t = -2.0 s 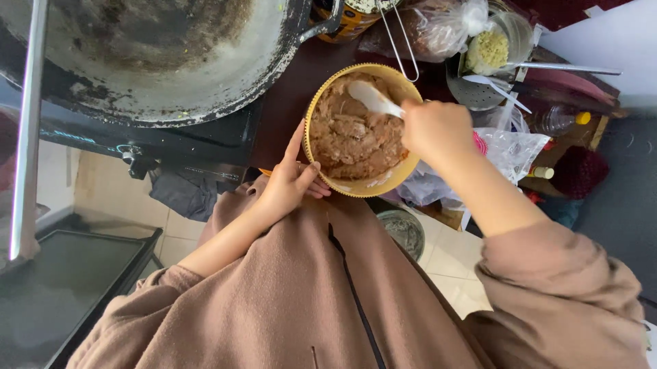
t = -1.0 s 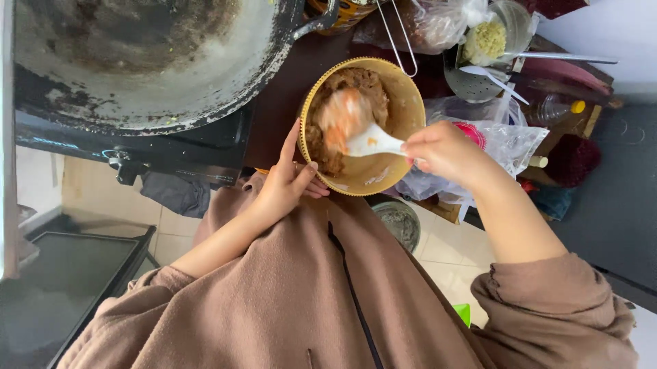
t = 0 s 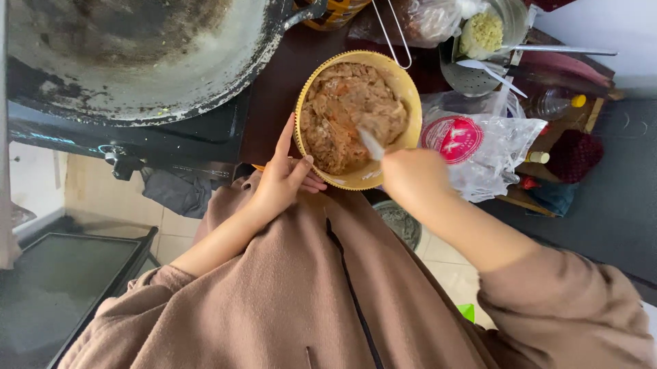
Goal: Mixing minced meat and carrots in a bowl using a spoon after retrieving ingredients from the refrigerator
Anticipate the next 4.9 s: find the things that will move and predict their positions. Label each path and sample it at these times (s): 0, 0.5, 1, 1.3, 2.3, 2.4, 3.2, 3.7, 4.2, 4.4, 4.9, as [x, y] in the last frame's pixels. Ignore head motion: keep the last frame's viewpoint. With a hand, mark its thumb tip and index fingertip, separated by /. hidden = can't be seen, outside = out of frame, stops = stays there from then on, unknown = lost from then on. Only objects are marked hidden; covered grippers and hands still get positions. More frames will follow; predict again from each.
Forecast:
white plastic spoon: [373, 147] [343, 155] [364, 126] [389, 136] [343, 116] [353, 141] [352, 102] [411, 120] [335, 120] [371, 142] [361, 94]
right hand: [392, 172]/[396, 180] [343, 154]/[343, 167] [381, 150]/[383, 154] [410, 159]/[402, 175] [361, 147]/[368, 152] [379, 168]/[384, 175] [368, 115]/[371, 115] [427, 149]/[431, 153] [357, 133]/[356, 129] [407, 155]/[408, 156] [369, 109]/[376, 116]

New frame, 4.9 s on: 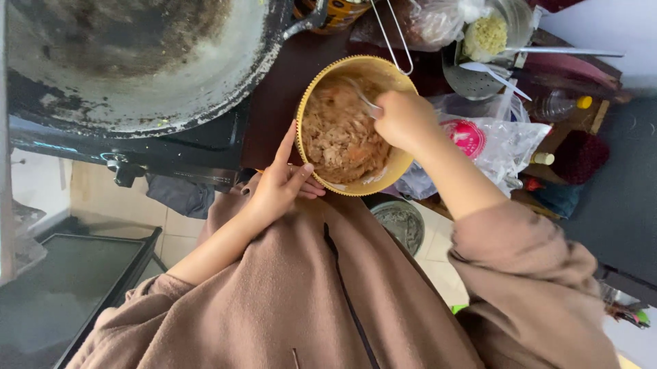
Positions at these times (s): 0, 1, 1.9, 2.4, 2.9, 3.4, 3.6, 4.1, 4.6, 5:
white plastic spoon: [366, 100] [390, 115] [350, 138] [375, 93] [377, 156] [371, 109] [410, 106] [377, 169] [350, 166] [387, 118]
right hand: [374, 115]/[381, 122] [414, 144]/[417, 148] [360, 166]/[365, 165] [387, 112]/[389, 119] [421, 169]/[417, 165] [396, 131]/[395, 120] [430, 138]/[432, 143] [384, 176]/[391, 179] [359, 166]/[358, 184] [403, 142]/[398, 155]

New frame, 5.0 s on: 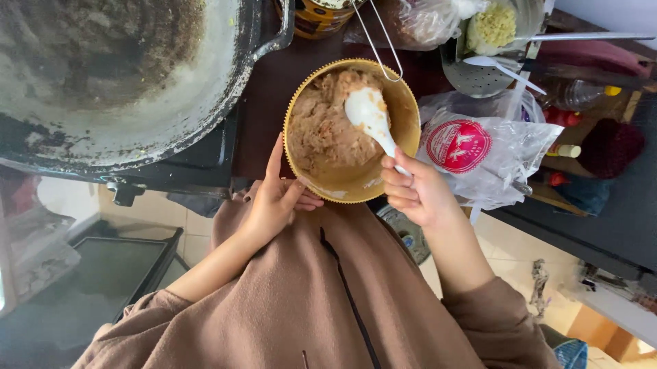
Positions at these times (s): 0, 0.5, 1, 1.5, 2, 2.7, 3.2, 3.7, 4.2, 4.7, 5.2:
white plastic spoon: [377, 125] [353, 157] [344, 141] [342, 170] [346, 164] [377, 175] [331, 181] [325, 143] [383, 162] [331, 167] [345, 176]
yellow bowl of minced meat mixture: [352, 131] [349, 131] [338, 139] [339, 146] stops
left hand: [303, 180]/[279, 137] [301, 179]/[276, 137] [288, 186]/[264, 143] [285, 187]/[270, 143] [286, 188]/[270, 144] [284, 189]/[269, 144] [287, 190]/[272, 144] [287, 188]/[269, 144] [284, 188]/[263, 144] stops
right hand: [394, 150]/[390, 164] [368, 187]/[373, 185] [367, 164]/[371, 173] [374, 185]/[385, 188] [371, 186]/[377, 176] [411, 196]/[416, 197] [324, 188]/[338, 196] [343, 165]/[340, 172] [407, 189]/[394, 202] [363, 196]/[368, 196] [384, 199]/[387, 206]

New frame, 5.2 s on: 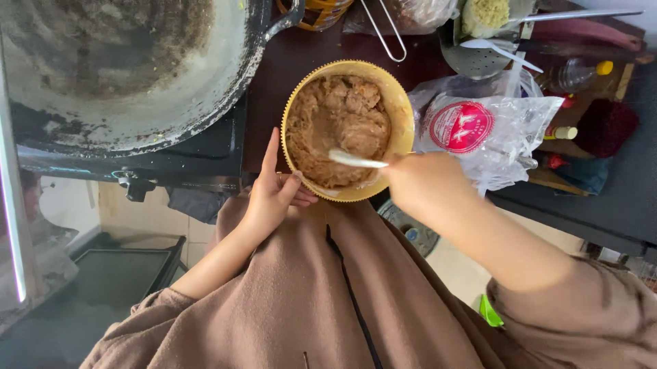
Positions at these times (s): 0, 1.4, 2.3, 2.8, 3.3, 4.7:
white plastic spoon: [360, 161] [334, 121] [344, 107] [347, 162] [347, 135] [374, 97]
right hand: [400, 181]/[404, 187] [365, 144]/[361, 143] [361, 124]/[369, 129] [381, 184]/[381, 177] [364, 172]/[365, 164] [394, 136]/[392, 144]

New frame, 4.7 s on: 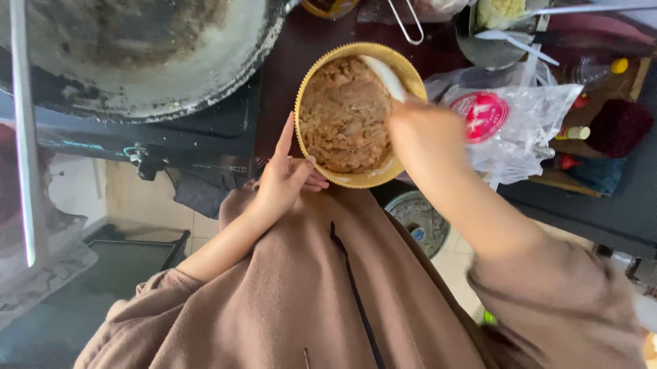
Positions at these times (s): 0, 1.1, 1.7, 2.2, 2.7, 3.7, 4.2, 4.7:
white plastic spoon: [388, 80] [336, 135] [374, 106] [348, 141] [407, 79] [366, 138] [391, 122] [375, 130]
right hand: [408, 119]/[406, 128] [368, 155]/[368, 159] [381, 117]/[388, 124] [374, 158]/[377, 160] [432, 112]/[436, 115] [389, 149]/[387, 160] [416, 146]/[410, 164] [385, 163]/[392, 170]

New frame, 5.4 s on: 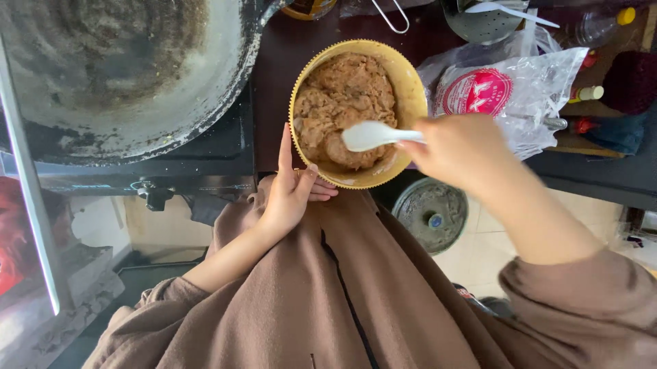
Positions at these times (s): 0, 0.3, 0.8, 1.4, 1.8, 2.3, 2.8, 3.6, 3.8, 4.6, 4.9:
white plastic spoon: [378, 135] [409, 129] [357, 157] [345, 117] [390, 118] [412, 128] [394, 130] [374, 74] [335, 94] [337, 84] [343, 137]
left hand: [312, 168]/[284, 128] [311, 169]/[287, 129] [314, 170]/[288, 129] [311, 170]/[281, 131] [309, 169]/[278, 132] [310, 169]/[282, 130] [310, 168]/[282, 129] [311, 170]/[286, 128] [313, 168]/[287, 128] [321, 175]/[292, 138] [323, 177]/[291, 139]
right hand: [403, 152]/[428, 147] [444, 147]/[448, 143] [353, 169]/[365, 170] [360, 137]/[364, 147] [407, 144]/[401, 156] [443, 157]/[458, 169] [441, 149]/[453, 158] [395, 99]/[398, 100] [365, 111]/[365, 109] [368, 106]/[375, 109] [385, 136]/[385, 136]

